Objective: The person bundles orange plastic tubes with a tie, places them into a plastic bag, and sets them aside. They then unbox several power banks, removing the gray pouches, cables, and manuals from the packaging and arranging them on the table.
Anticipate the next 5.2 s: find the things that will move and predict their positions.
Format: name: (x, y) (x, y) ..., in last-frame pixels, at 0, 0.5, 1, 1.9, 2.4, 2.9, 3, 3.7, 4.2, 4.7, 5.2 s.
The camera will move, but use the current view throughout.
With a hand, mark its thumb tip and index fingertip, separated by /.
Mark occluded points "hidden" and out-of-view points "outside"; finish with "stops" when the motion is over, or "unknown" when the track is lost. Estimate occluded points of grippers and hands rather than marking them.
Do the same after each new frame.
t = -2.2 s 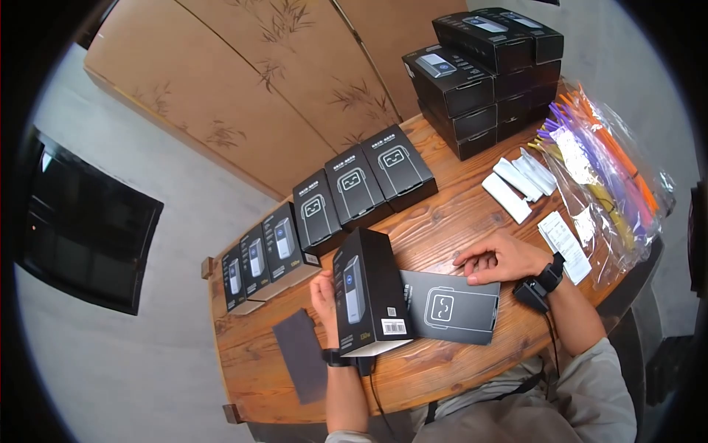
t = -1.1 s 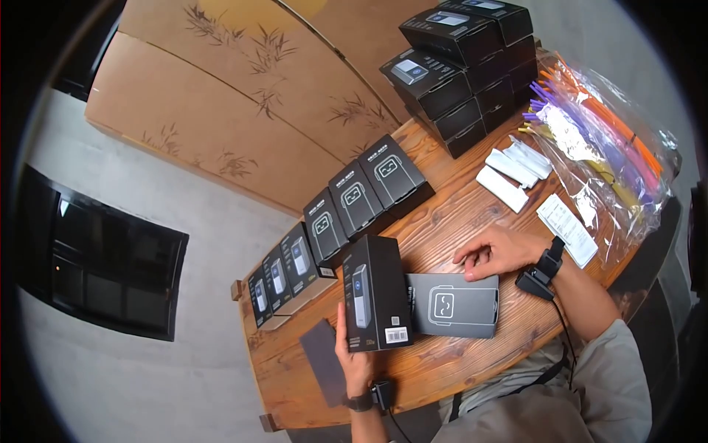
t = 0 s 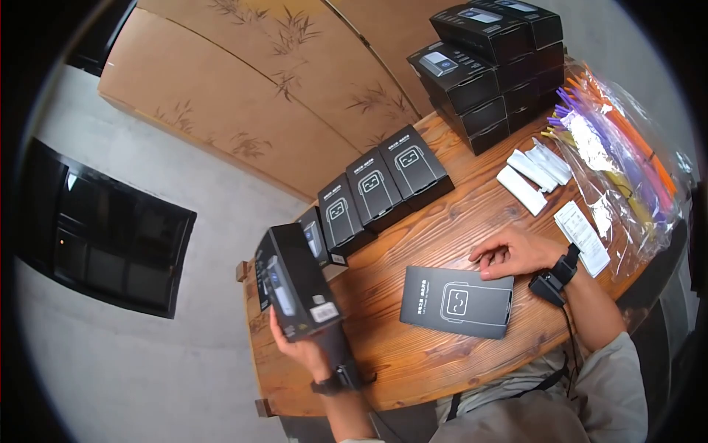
black printed packaging sleeve: (295, 281) (250, 289) (254, 287) (257, 277) stops
black flip-lid box: (457, 301) (457, 301) (457, 301) (457, 301) (457, 301) (435, 290) (433, 287) (422, 262) (423, 269) (423, 283) (430, 296)
left hand: (290, 317)/(277, 305) (240, 317)/(244, 315) (245, 311)/(249, 309) (257, 307)/(251, 302) (324, 317)/(314, 300) (409, 310)/(390, 262) (406, 304)/(388, 260) (390, 285)/(371, 263) (385, 282)/(369, 263) (380, 282)/(369, 265) (379, 281)/(377, 272)
right hand: (485, 278)/(476, 260) (485, 276)/(476, 260) (483, 275)/(475, 259) (481, 273)/(473, 257) (470, 271)/(465, 255) (481, 300)/(455, 266) (480, 296)/(456, 262) (471, 258)/(466, 235) (472, 276)/(459, 250) (477, 290)/(459, 269) (470, 306)/(447, 282)

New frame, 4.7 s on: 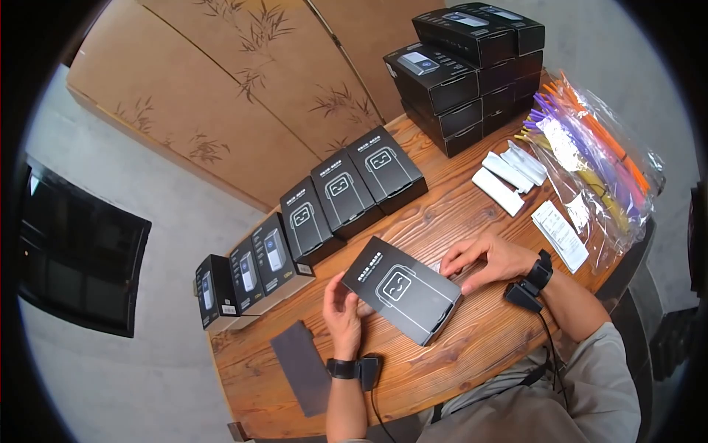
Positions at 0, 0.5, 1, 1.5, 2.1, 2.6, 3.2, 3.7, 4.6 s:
black flip-lid box: (402, 290) (409, 303) (411, 308) (397, 317) (410, 304) (393, 303) (392, 305) (385, 308) (364, 323)
left hand: (356, 292)/(342, 274) (354, 291)/(350, 281) (351, 285)/(358, 284) (345, 285)/(354, 284) (349, 270)/(354, 270) (344, 269)/(350, 269) stops
right hand: (465, 294)/(444, 273) (460, 310)/(433, 287) (445, 301)/(421, 267) (416, 301)/(392, 288) (432, 303)/(427, 294) (435, 281)/(437, 276) (433, 262)/(434, 258) (429, 275)/(424, 269) (406, 338)/(402, 322)

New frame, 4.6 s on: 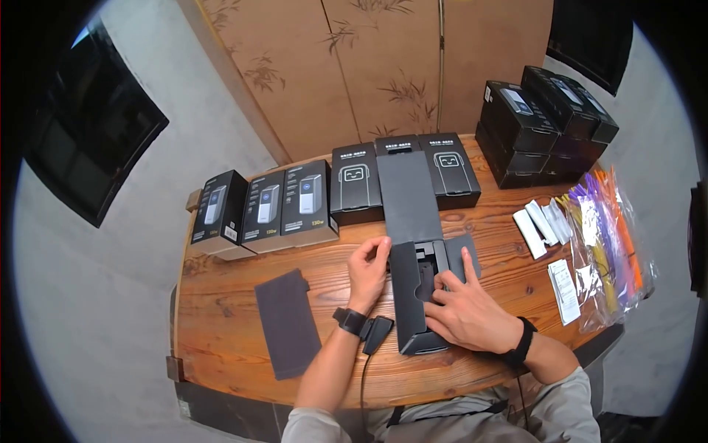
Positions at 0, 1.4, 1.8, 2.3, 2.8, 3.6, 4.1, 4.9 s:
gray drawstring pouch: (426, 282) (537, 226) (498, 256) (474, 269) (475, 268) stops
right hand: (431, 326)/(431, 309) (546, 239)/(549, 229) (506, 264)/(507, 258) (466, 279)/(465, 251) (470, 275)/(467, 254) (471, 274)/(467, 254) (470, 274)/(467, 255) (443, 295)/(440, 282)

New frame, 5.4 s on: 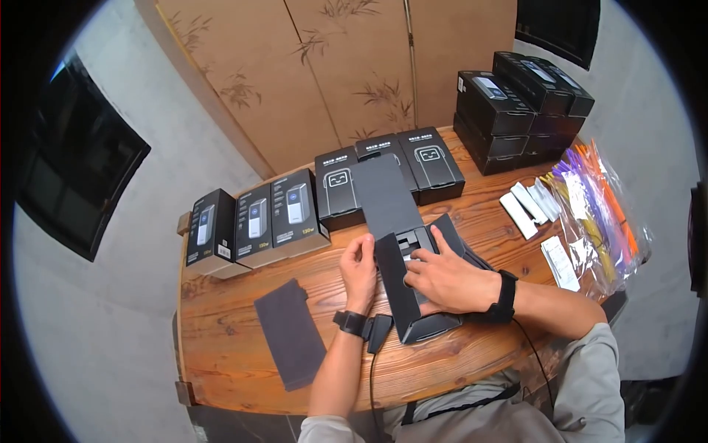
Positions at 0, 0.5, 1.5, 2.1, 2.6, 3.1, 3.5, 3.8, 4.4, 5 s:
white folded paper manual: hidden hidden hidden (421, 298) (439, 246) (535, 252) (526, 289) (524, 289) stops
right hand: (423, 308)/(418, 281) (420, 296)/(423, 281) (415, 292)/(416, 282) (416, 284)/(413, 276) (455, 239)/(450, 223) (541, 239)/(540, 224) (532, 272)/(517, 258) (531, 265)/(522, 254) (525, 286)/(520, 253) (520, 300)/(531, 267)

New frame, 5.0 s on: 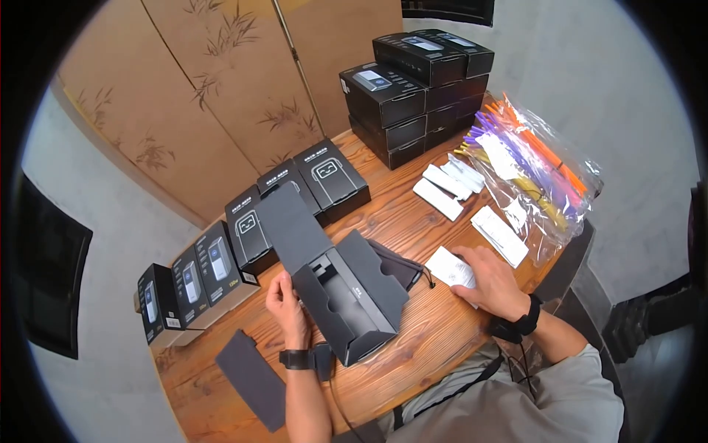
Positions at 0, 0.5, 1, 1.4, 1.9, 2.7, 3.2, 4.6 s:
white folded paper manual: (455, 274) (457, 271) (458, 270) (459, 269) (494, 230) (489, 228) (489, 228) (494, 236)
right hand: (459, 287)/(460, 251) (462, 286)/(463, 251) (461, 286)/(461, 246) (470, 271)/(461, 241) (507, 223)/(504, 203) (491, 242)/(498, 208) (490, 237)/(496, 218) (439, 268)/(441, 251)

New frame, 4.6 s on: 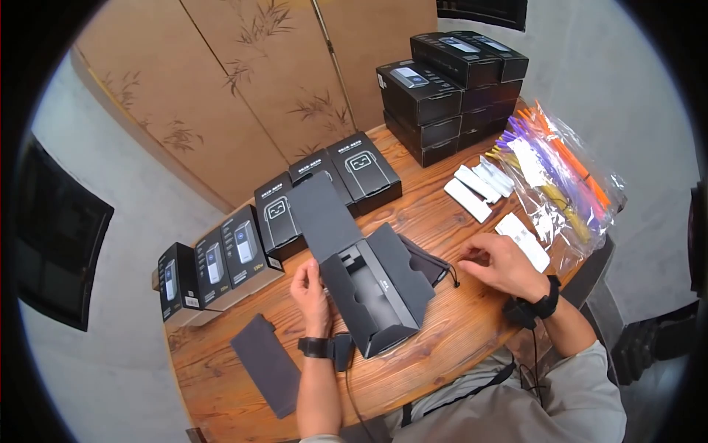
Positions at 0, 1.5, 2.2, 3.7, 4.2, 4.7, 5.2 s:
gray drawstring pouch: (424, 260) (424, 260) (404, 240) (417, 234) stops
right hand: (467, 267)/(469, 251) (395, 297)/(387, 272) (414, 258)/(411, 229) (406, 298)/(402, 285) (407, 303)/(398, 300) (402, 308)/(365, 307) (399, 306)/(381, 292)

